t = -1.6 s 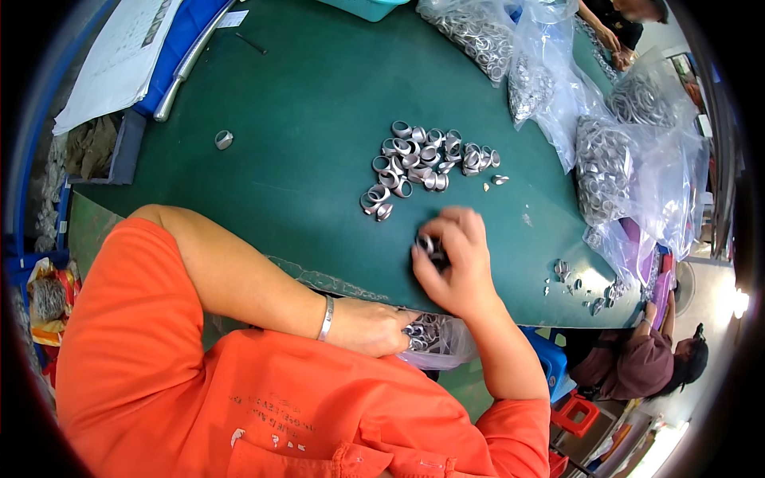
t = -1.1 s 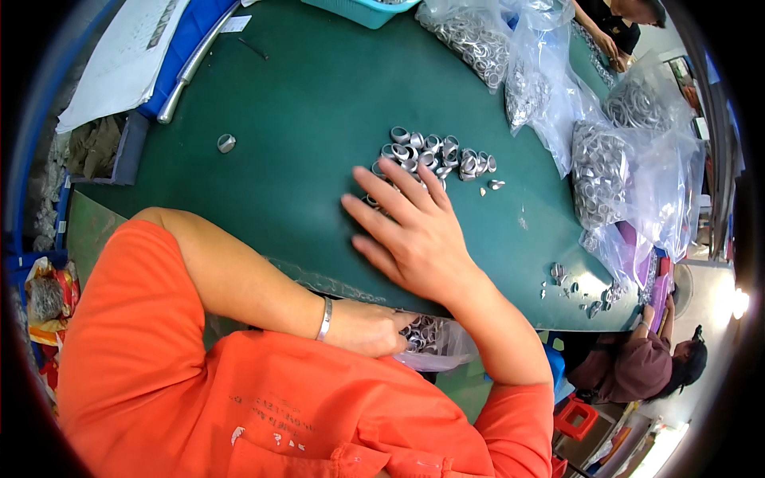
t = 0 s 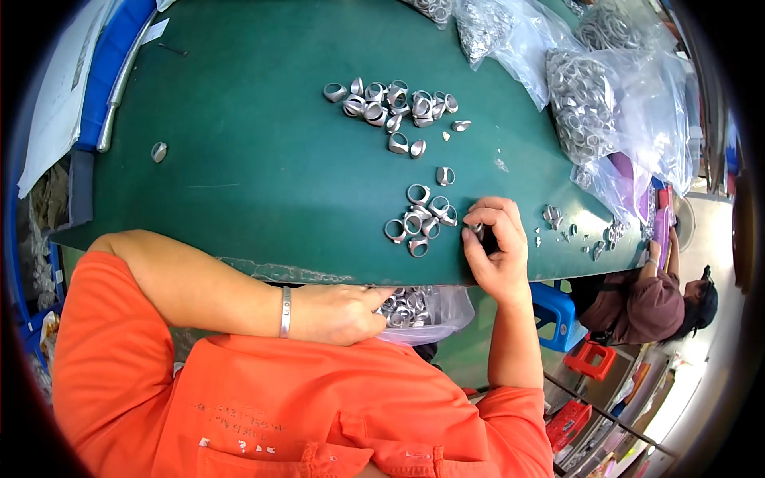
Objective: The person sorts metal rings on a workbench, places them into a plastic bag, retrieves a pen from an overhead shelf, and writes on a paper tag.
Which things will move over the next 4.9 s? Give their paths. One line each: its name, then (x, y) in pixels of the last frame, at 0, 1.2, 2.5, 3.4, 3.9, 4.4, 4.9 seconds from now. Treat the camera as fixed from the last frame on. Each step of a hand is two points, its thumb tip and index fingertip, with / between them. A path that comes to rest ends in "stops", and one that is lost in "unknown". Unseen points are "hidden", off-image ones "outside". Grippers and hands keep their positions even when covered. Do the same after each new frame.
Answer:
handful of silver rings: (422, 220) (414, 266) hidden hidden hidden hidden hidden
pile of silver rings: (397, 105) (397, 105) (374, 169) (425, 224) (432, 231) (429, 243) (423, 235)
right hand: (461, 237)/(464, 211) (404, 267)/(396, 249) (373, 195)/(367, 151) (467, 240)/(471, 228) (458, 241)/(458, 226) (424, 269)/(430, 259) (412, 250)/(424, 235)

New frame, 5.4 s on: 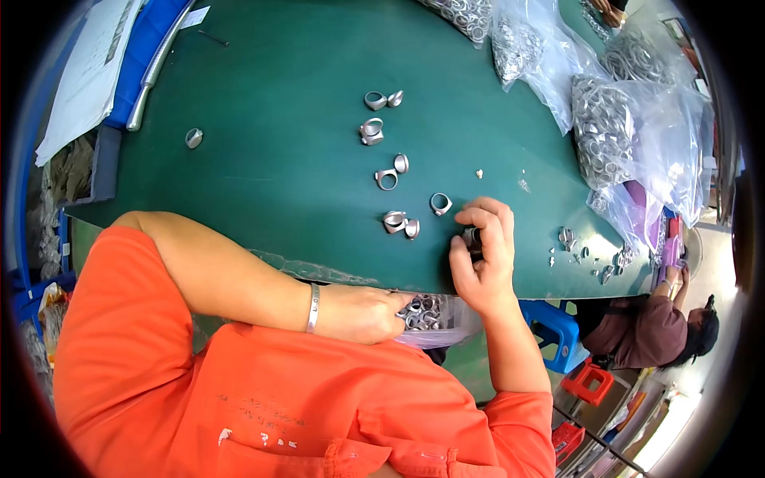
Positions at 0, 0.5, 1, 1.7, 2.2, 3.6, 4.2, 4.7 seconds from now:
clear plastic bag of rings: (433, 319) (433, 319) (434, 318) (435, 316) (405, 318) (534, 381) (500, 41) (472, 53)
single silver ring: (194, 139) (194, 139) (194, 139) (194, 139) (196, 143) (253, 84) stops
pile of silver rings: (471, 240) (416, 230) (390, 155) hidden hidden hidden hidden hidden
left hand: (382, 334)/(374, 322) (382, 336)/(374, 322) (388, 336)/(380, 321) (391, 324)/(395, 315) (312, 286)/(309, 283) (506, 393)/(516, 380) outside (195, 175)/(191, 173)
right hand: (452, 239)/(455, 212) (402, 231)/(399, 203) (375, 154)/(379, 134) (438, 267)/(435, 262) (223, 150)/(207, 129) (595, 406)/(596, 384) (602, 91)/(588, 84) (549, 162)/(534, 131)

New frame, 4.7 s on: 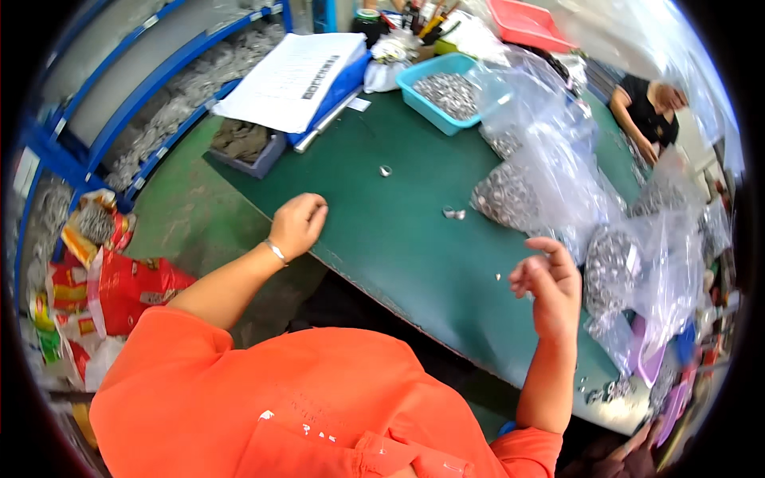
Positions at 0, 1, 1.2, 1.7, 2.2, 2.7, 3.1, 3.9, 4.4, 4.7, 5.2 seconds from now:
pale pink paper tag: hidden hidden hidden hidden hidden outside (407, 35) (366, 257) (362, 245) stops
left hand: (324, 206)/(322, 203) (325, 233)/(312, 229) (323, 240)/(311, 237) (321, 253)/(314, 251) (330, 219)/(316, 216) (326, 227)/(319, 221) (352, 224)/(354, 221) (357, 248)/(356, 249) (349, 239)/(345, 240) (345, 233)/(340, 232) (345, 237)/(341, 235)
right hand: (531, 261)/(527, 244) (433, 10)/(432, 11) outside/(428, 0) (413, 14)/(412, 15) (408, 33)/(425, 34) (420, 10)/(430, 15) (412, 29)/(420, 34) (411, 16)/(413, 17) (444, 21)/(439, 17) (447, 25)/(444, 22) (403, 45)/(403, 41)

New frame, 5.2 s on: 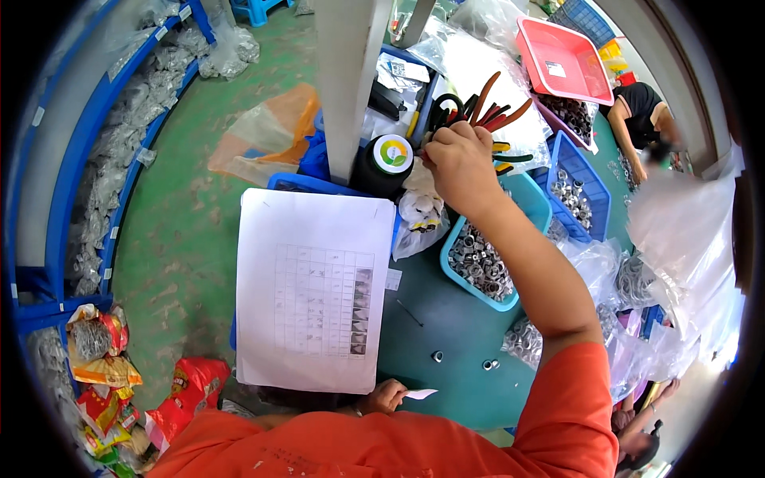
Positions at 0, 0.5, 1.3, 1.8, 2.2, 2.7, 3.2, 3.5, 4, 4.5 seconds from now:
yellow-handled pliers: (412, 123) (412, 123) hidden hidden hidden hidden (427, 82) (428, 72) (437, 72) (413, 109)
right hand: (434, 164)/(433, 156) (468, 112)/(463, 108) (395, 141)/(392, 136) (426, 131)/(420, 130) (424, 140)/(413, 135) (431, 84)/(428, 85) (432, 70)/(424, 65) (447, 58)/(446, 54) (475, 59)/(470, 55) (423, 86)/(419, 81)

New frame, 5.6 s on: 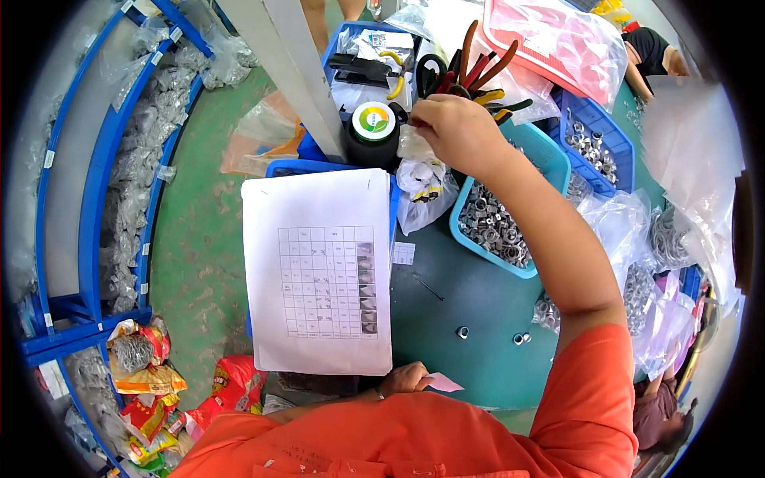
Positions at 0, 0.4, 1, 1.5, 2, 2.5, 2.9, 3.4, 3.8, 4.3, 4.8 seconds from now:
pale pink paper tag: (442, 382) (445, 382) (457, 354) (567, 255) (604, 351) hidden hidden hidden hidden hidden hidden
pale pink paper tag: hidden hidden hidden (446, 286) (440, 338) stops
left hand: (434, 380)/(422, 377) (436, 382)/(421, 380) (448, 351)/(436, 355) (436, 286)/(435, 276) (600, 328)/(596, 296) unknown
right hand: (425, 127)/(422, 122) (417, 261)/(416, 257) (463, 355)/(471, 349) (587, 272)/(583, 287) (642, 338)/(677, 312) unknown

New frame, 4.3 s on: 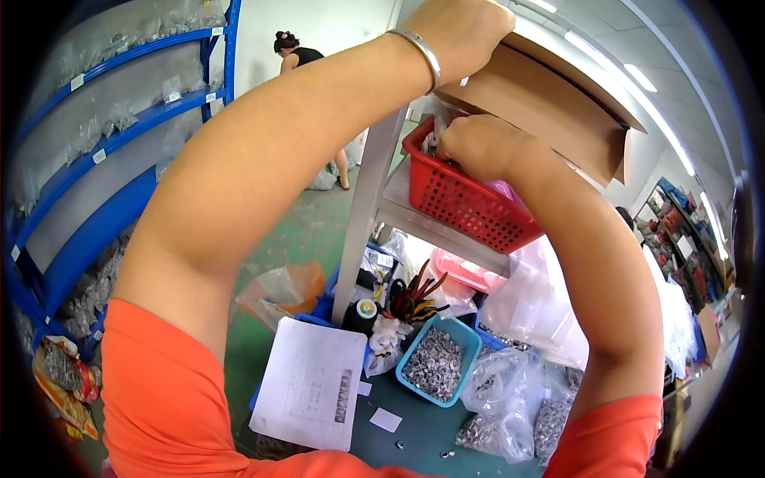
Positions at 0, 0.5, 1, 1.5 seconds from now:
pale pink paper tag: (464, 81) (461, 78) (455, 84) (451, 90)
right hand: (460, 162)/(455, 166) (462, 163)/(468, 165) (488, 179)/(472, 160) (481, 179)/(472, 164)

